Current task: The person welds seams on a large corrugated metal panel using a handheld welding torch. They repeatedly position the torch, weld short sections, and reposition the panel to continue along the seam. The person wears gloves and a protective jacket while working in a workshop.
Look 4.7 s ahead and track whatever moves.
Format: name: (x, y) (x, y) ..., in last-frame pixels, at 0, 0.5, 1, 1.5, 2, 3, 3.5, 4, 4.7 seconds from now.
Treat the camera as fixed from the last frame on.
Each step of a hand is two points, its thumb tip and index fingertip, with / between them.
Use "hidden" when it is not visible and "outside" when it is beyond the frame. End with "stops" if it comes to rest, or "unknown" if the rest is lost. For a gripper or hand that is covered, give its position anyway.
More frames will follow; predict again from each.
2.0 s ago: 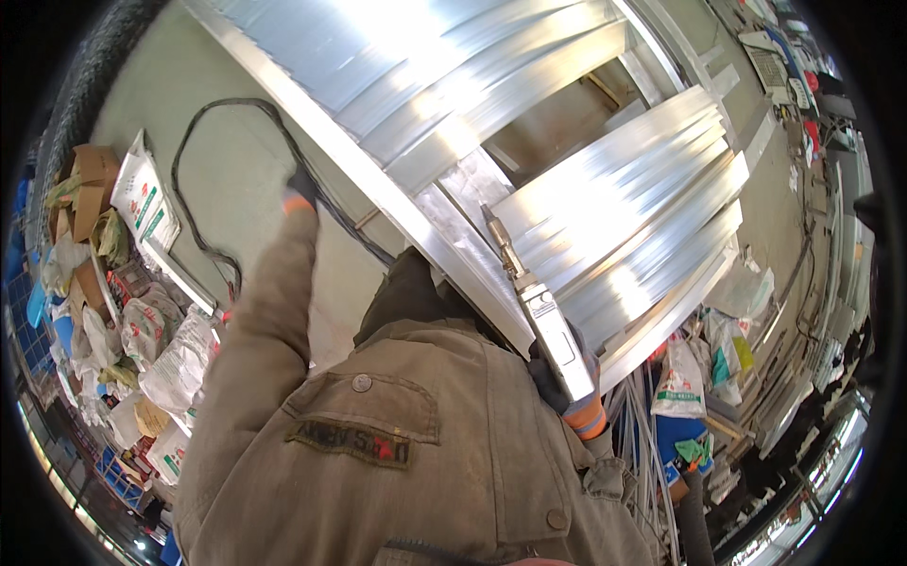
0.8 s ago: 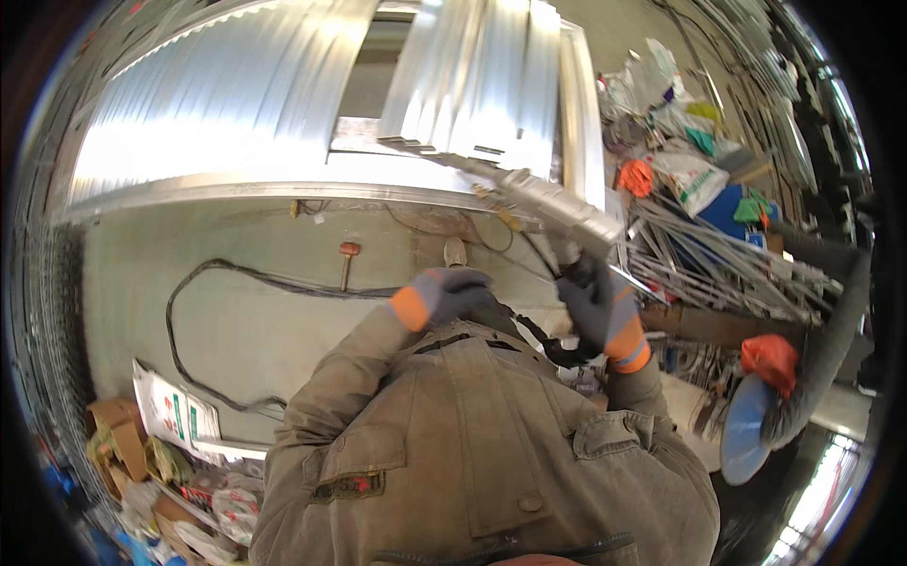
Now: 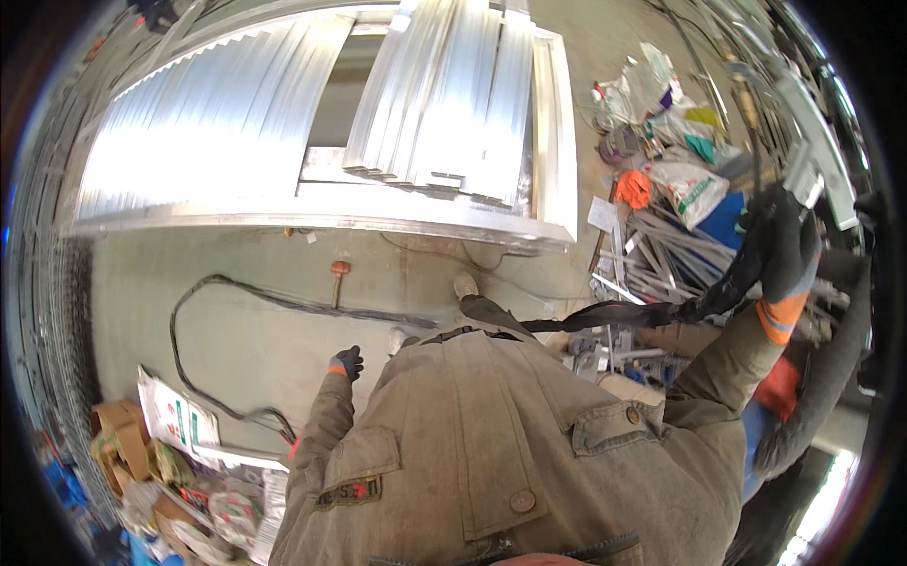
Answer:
handheld welding torch: (813, 141) (762, 133) (730, 130) (556, 189) (472, 150) (423, 127) (397, 116) (401, 120) (402, 122)
ribbed aluminium slat: hidden (378, 86) (378, 86) (384, 73) (385, 83) (332, 91) (332, 92) (332, 95) (328, 107)
left hand: (357, 344)/(357, 351) (396, 391)/(402, 403) (301, 266)/(303, 270) (384, 132)/(342, 121) (384, 137)/(377, 144) (315, 150)/(311, 153) (319, 150)/(314, 153) (318, 153)/(314, 156) (318, 161)/(306, 165)
right hand: (783, 204)/(764, 196) (779, 176)/(780, 152) (725, 185)/(725, 170) (553, 240)/(552, 203) (461, 205)/(478, 168) unknown

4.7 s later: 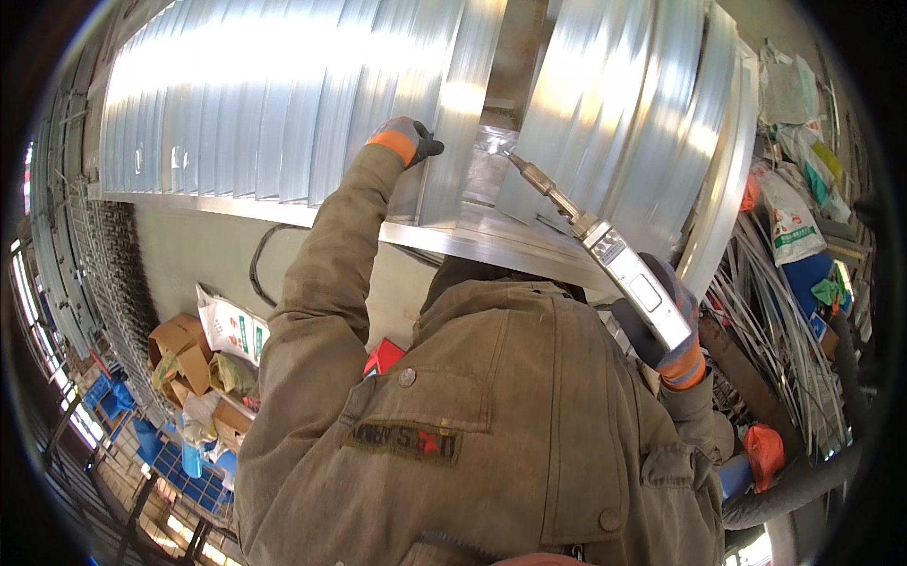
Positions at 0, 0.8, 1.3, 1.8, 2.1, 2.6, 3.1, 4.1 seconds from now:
handheld welding torch: (621, 265) (573, 182) (539, 180) (522, 196) (513, 199) (511, 206) (515, 207) (506, 205)
left hand: (439, 147)/(421, 147) (434, 153)/(416, 155) (435, 152)/(418, 153) (441, 154)/(422, 154) (446, 155)/(427, 152) (451, 154)/(432, 151) (456, 153)/(436, 149) (446, 153)/(425, 152)
right hand: (623, 300)/(627, 260) (586, 216)/(574, 193) (555, 214)/(540, 191) (538, 227)/(523, 204) (531, 224)/(517, 204) (529, 230)/(517, 214) (538, 226)/(523, 214) (531, 226)/(513, 211)

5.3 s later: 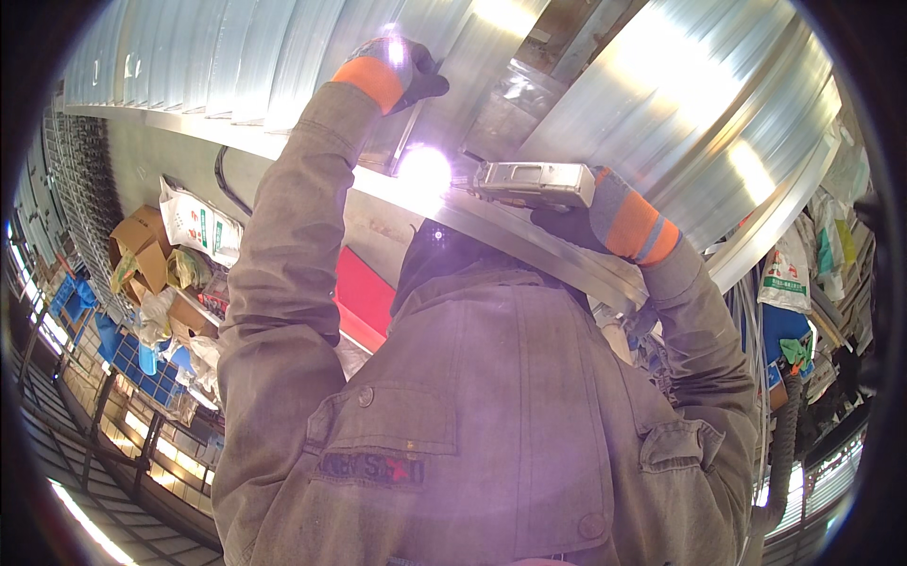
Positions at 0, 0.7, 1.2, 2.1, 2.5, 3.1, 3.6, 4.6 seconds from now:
handheld welding torch: (520, 180) (628, 240) (718, 337) (632, 339) (628, 344) (678, 363) (687, 386) (664, 362)
ribbed aluminium slat: (503, 20) outside outside stops
ribbed aluminium slat: (641, 45) (641, 45) (685, 63) outside outside outside stops
ribbed aluminium slat: hidden hidden hidden (769, 189) (769, 189) (769, 189) (774, 162) outside
left hand: (441, 85)/(415, 78) (448, 73)/(424, 60) (627, 205)/(615, 92) (419, 74)/(395, 24) (270, 70)/(281, 44) (649, 167)/(618, 82) (701, 216)/(688, 145) (330, 31)/(279, 9)
right hand: (542, 216)/(527, 189) (623, 282)/(631, 243) (692, 348)/(721, 343) (608, 354)/(632, 348) (606, 359)/(632, 352) (650, 370)/(676, 370) (665, 388)/(683, 392) (638, 369)/(664, 369)

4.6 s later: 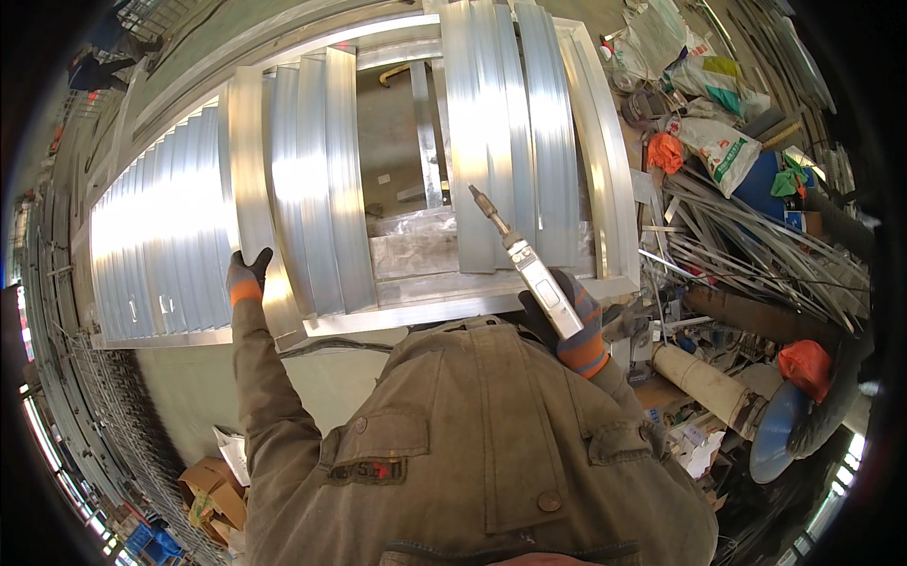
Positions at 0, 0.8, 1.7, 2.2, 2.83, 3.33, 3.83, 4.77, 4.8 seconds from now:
handheld welding torch: (536, 276) (556, 274) (530, 276) (511, 282) (504, 276) (505, 276) (510, 272) (458, 204) (455, 205)
ribbed aluminium slat: (466, 130) (464, 116) (397, 165) (372, 178) (370, 177) (370, 175) (369, 181) (355, 180) (355, 180)
left hand: (269, 250)/(242, 249) (492, 210)/(451, 170) (394, 219)/(386, 217) (380, 228)/(369, 231) (380, 222)/(368, 224) (379, 221)/(367, 226) (379, 221)/(371, 229) (375, 228)/(363, 242) (375, 228)/(363, 242)
right hand: (528, 301)/(538, 278) (551, 294)/(556, 273) (521, 298)/(529, 279) (503, 305)/(509, 285) (499, 300)/(506, 279) (499, 299)/(506, 274) (506, 305)/(515, 273) (478, 224)/(466, 213) (475, 225)/(463, 214)

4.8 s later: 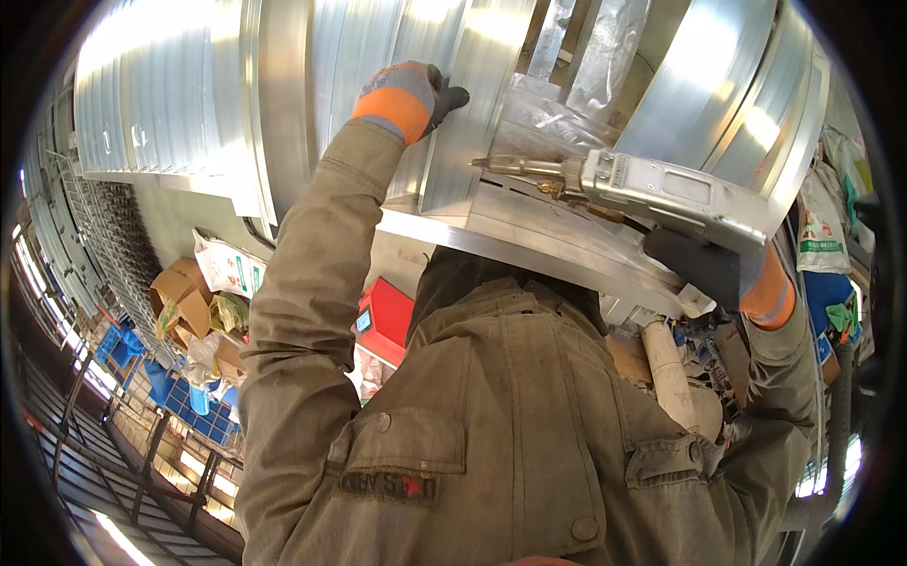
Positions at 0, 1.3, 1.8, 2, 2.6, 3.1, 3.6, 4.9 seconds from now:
handheld welding torch: (645, 185) (529, 189) (527, 192) (528, 193) (529, 193) (533, 192) (540, 192) (577, 192)
right hand: (657, 248)/(646, 206) (551, 224)/(536, 199) (552, 226)/(535, 201) (554, 227)/(538, 202) (554, 233)/(533, 204) (560, 226)/(540, 202) (572, 222)/(548, 202) (609, 229)/(588, 195)

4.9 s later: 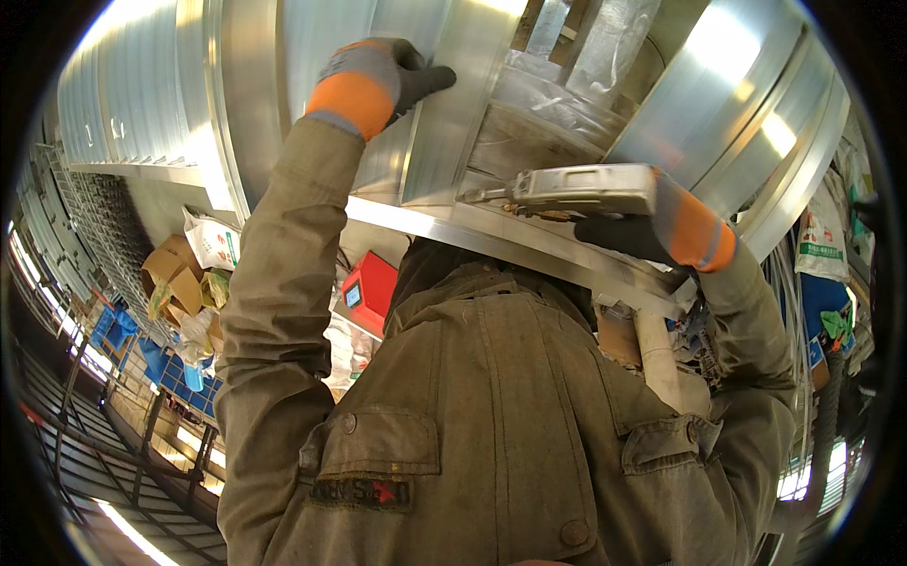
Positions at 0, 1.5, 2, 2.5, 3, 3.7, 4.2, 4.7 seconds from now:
handheld welding torch: (570, 190) (736, 306) (720, 292) (719, 285) (718, 282) (702, 277) (689, 303) (690, 276)
ribbed aluminium slat: (482, 21) outside stops
ribbed aluminium slat: (709, 50) (584, 28) (578, 26) (577, 22) (575, 61) (562, 52) (550, 39) (547, 33)
left hand: (448, 71)/(412, 70) (547, 108)/(507, 80) (542, 88)/(512, 69) (544, 88)/(508, 68) (555, 95)/(521, 82) (550, 89)/(506, 71) (532, 79)/(489, 54) (522, 80)/(475, 67)
right hand: (601, 233)/(581, 193) (707, 327)/(732, 312) (690, 317)/(708, 303) (690, 311)/(709, 296) (685, 309)/(705, 291) (671, 305)/(694, 284) (657, 324)/(684, 304) (667, 305)/(683, 275)

